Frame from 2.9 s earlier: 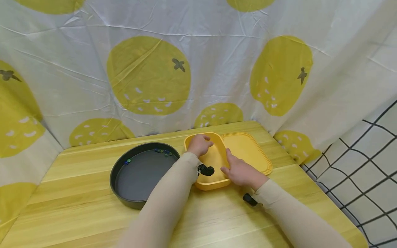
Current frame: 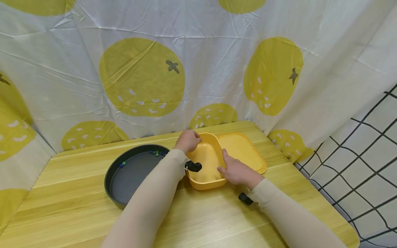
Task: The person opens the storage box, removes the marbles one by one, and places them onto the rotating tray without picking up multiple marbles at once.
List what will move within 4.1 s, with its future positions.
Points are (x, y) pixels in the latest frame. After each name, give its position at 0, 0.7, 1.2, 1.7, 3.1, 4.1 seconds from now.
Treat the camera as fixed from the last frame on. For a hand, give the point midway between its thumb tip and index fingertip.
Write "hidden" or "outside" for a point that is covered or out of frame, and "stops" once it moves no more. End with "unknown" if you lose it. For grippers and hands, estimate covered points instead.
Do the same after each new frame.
left hand: (205, 140) (211, 150) (213, 152) (215, 153) (216, 153) (217, 147)

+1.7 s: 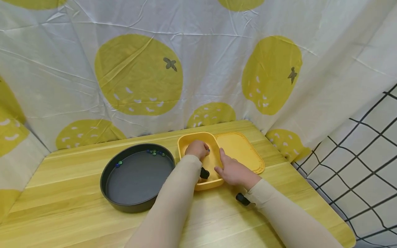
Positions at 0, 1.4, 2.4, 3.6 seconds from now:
left hand: (213, 152) (214, 152) (215, 147) (161, 154)

